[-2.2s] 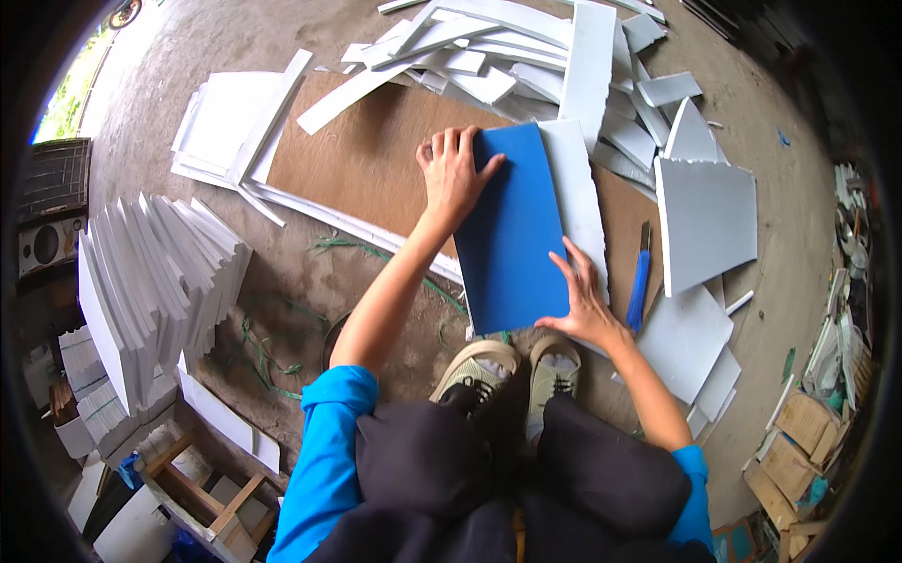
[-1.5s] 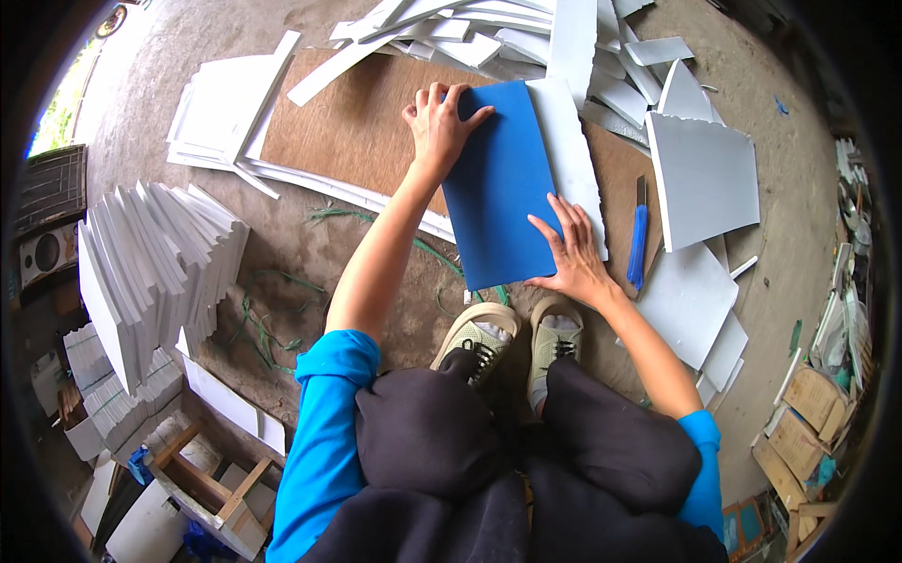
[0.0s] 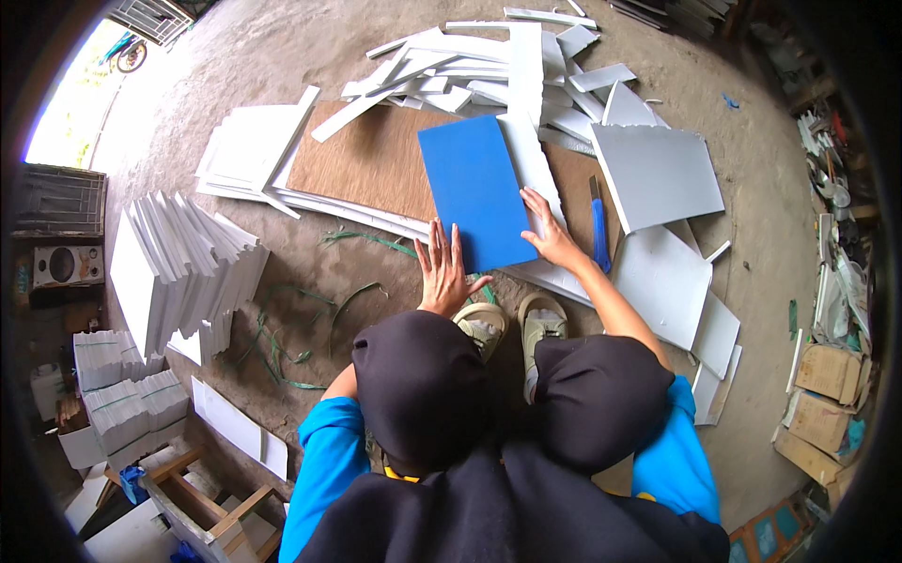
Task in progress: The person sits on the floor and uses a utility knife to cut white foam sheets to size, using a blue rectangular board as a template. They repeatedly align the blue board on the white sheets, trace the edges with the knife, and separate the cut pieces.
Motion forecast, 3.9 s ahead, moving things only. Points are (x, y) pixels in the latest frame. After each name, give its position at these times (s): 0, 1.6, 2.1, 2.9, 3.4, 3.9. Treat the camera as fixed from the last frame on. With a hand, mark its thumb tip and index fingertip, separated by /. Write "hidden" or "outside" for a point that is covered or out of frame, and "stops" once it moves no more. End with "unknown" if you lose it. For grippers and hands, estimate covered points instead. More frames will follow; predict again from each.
blue utility knife: (599, 227) (564, 188) (530, 146) (506, 143) (503, 133) (541, 252)
left hand: (491, 278)/(452, 227) (495, 145)/(472, 121) (495, 148)/(474, 129) (485, 152)/(489, 133) (504, 219)/(486, 142) (505, 213)/(495, 144)
right hand: (524, 235)/(528, 189) (566, 179)/(554, 184) (529, 145)/(527, 160) (509, 157)/(517, 142) (501, 139)/(508, 140) (541, 260)/(549, 262)

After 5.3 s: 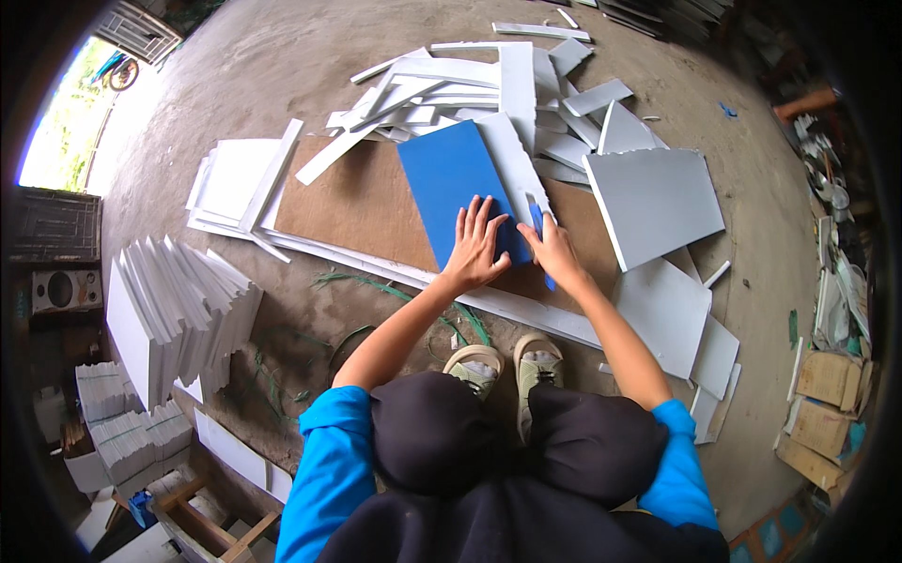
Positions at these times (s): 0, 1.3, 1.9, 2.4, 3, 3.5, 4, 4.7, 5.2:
blue utility knife: (540, 232) (534, 223) (538, 216) (540, 207) (539, 207) (539, 207) (536, 208) stops
left hand: (509, 257)/(503, 213) (459, 219)/(414, 198) (461, 221)/(423, 199) (461, 222)/(425, 198) (463, 223)/(430, 197) (463, 224)/(441, 200) (447, 181)/(414, 158) (465, 295)/(429, 247) (462, 295)/(434, 252)
right hand: (523, 233)/(540, 233) (510, 234)/(530, 220) (516, 226)/(535, 213) (519, 224)/(531, 209) stops

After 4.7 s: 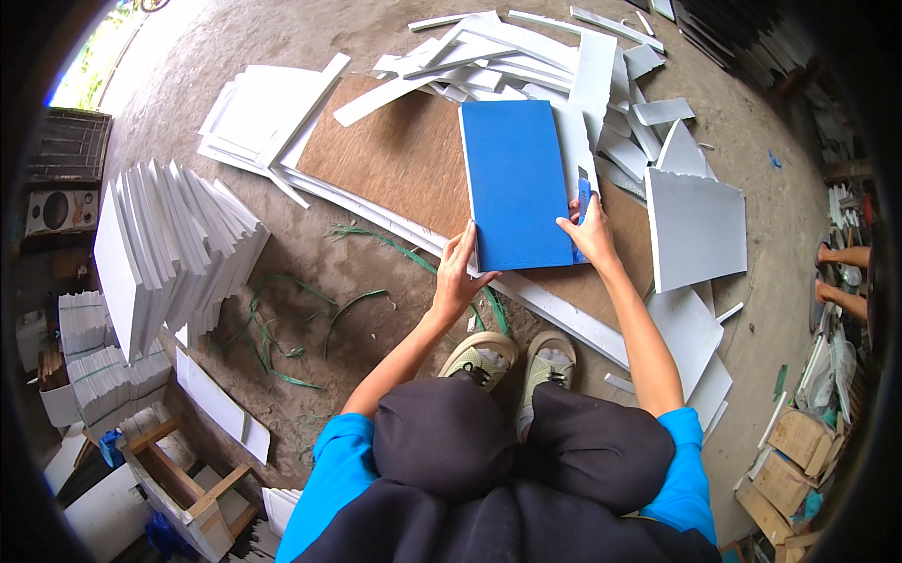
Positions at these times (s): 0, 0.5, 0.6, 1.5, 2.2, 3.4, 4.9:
blue rectangular template board: (517, 183) (517, 184) (515, 184) (507, 210) (506, 211) (498, 212) (507, 180)
blue utility knife: (582, 208) (581, 208) (578, 208) (566, 231) (557, 228) (534, 138) (567, 287)
white foam sheet with jagged edge: (574, 158) (575, 157) (576, 156) (571, 183) (537, 176) (638, 174) (638, 174)
left hand: (495, 278)/(470, 221) (491, 277)/(474, 227) (491, 276)/(473, 226) (486, 249)/(448, 208) (491, 201)/(448, 164) (515, 273)/(522, 184) (539, 270)/(546, 213)
right hand: (559, 220)/(578, 202) (557, 221)/(577, 204) (556, 222)/(576, 205) (553, 249)/(566, 227) (555, 251)/(554, 195) (534, 144)/(539, 143) (566, 291)/(573, 286)

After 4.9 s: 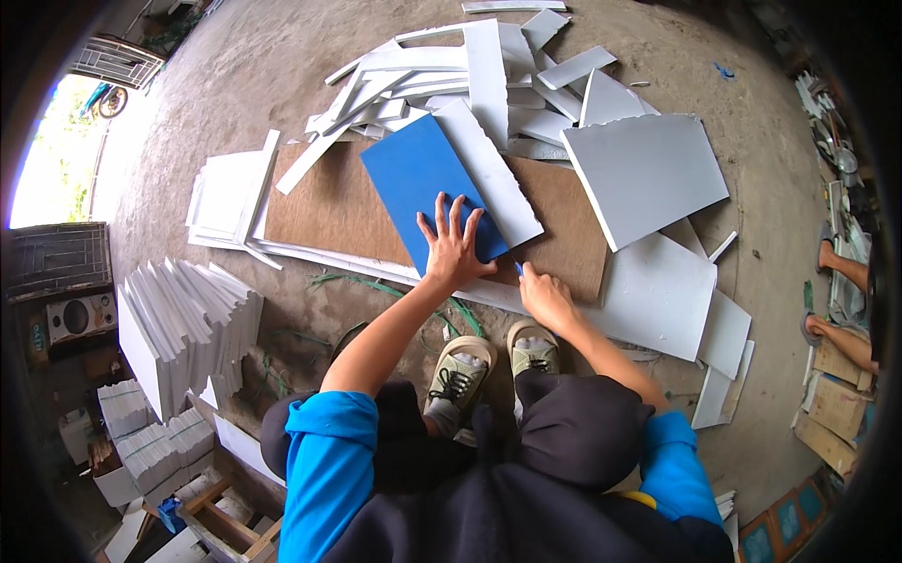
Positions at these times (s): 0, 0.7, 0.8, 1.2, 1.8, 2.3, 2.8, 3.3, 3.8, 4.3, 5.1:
blue utility knife: (523, 273) (449, 127) (443, 127) (485, 183) (524, 230) (443, 125) (511, 232) (522, 269) (457, 124) (461, 150) (554, 229)
left hand: (492, 265)/(479, 210) (473, 223)/(453, 189) (472, 223)/(452, 189) (472, 219)/(452, 187) (471, 218)/(451, 186) (474, 224)/(454, 190) (475, 218)/(453, 186) (475, 217)/(456, 185) (476, 223)/(457, 189) (477, 222)/(456, 188) (472, 216)/(454, 183)
right hand: (522, 278)/(530, 271) (450, 132)/(458, 130) (450, 134)/(456, 131) (465, 169)/(470, 170) (521, 232)/(528, 229) (442, 129)/(450, 129) (493, 214)/(499, 213) (525, 277)/(533, 273) (464, 132)/(468, 130) (456, 147)/(458, 155) (537, 215)/(544, 217)

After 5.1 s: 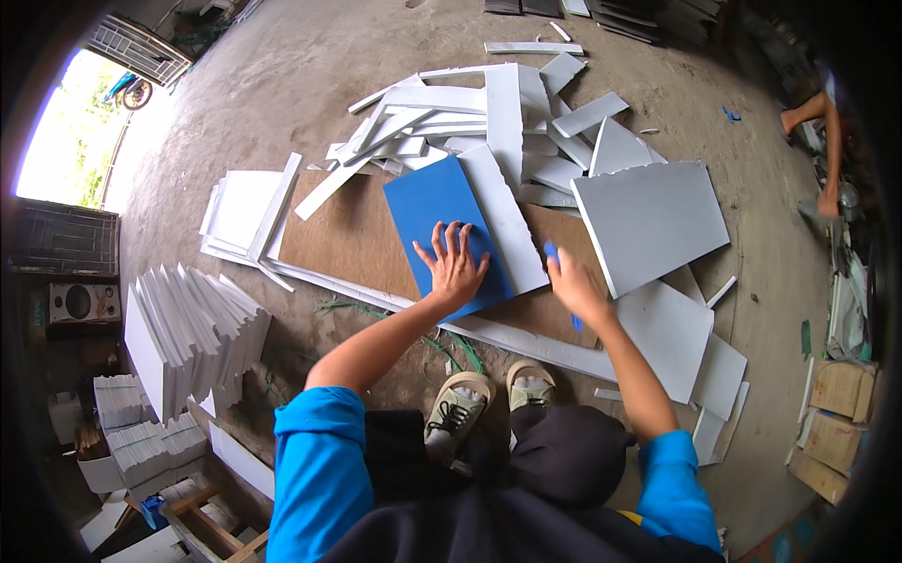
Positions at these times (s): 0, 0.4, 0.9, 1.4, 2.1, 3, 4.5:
blue rectangular template board: (444, 236) (446, 241) (400, 253) (372, 282) stops
blue utility knife: (561, 276) (517, 183) (565, 180) (659, 186) (635, 271) (630, 237) (555, 210)
white foam sheet with jagged edge: (503, 220) (502, 220) (482, 222) (530, 296) (497, 303) (491, 305) (486, 291)
left hand: (483, 258)/(468, 225) (500, 227)/(475, 188) (439, 230)/(421, 198) (508, 145)/(481, 95) (521, 187)/(516, 158) (538, 174)/(528, 159) (520, 163)/(519, 151)
right hand: (546, 262)/(552, 263) (496, 176)/(517, 166) (540, 166)/(561, 158) (619, 169)/(647, 153) (625, 275)/(639, 227) (624, 259)/(634, 217) (549, 234)/(567, 225)

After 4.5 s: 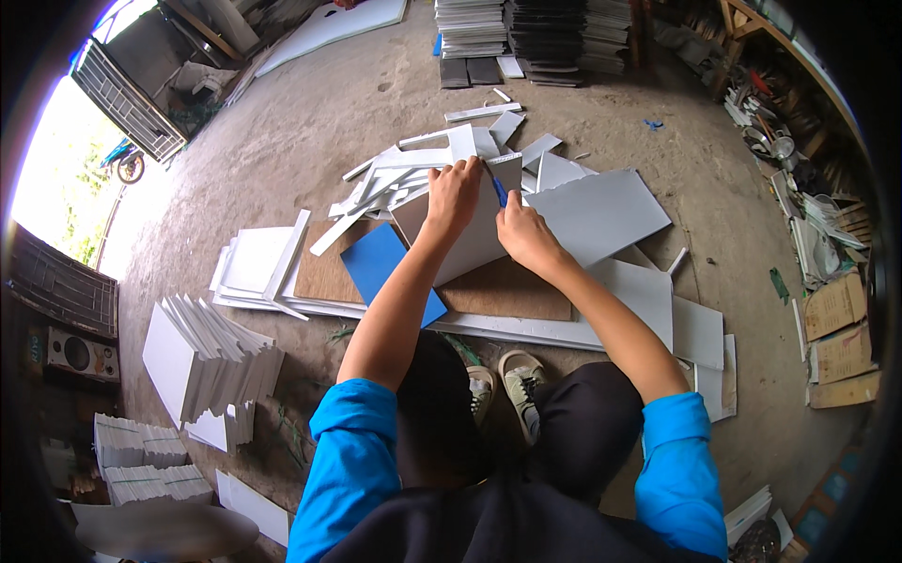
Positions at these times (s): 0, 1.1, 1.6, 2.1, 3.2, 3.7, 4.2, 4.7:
blue utility knife: (502, 196) (501, 190) (502, 191) (507, 211) (509, 221) stops
left hand: (475, 175)/(474, 169) (479, 179)/(475, 172) (480, 179)/(474, 173) (481, 186)/(477, 175) (479, 187)/(475, 175) (495, 179)/(485, 173) stops
right hand: (500, 210)/(513, 206) (500, 203)/(513, 188) (499, 206)/(513, 190) (494, 192)/(505, 186) (499, 204)/(506, 195) (497, 203)/(504, 201) (503, 208)/(507, 212) (498, 204)/(500, 201)

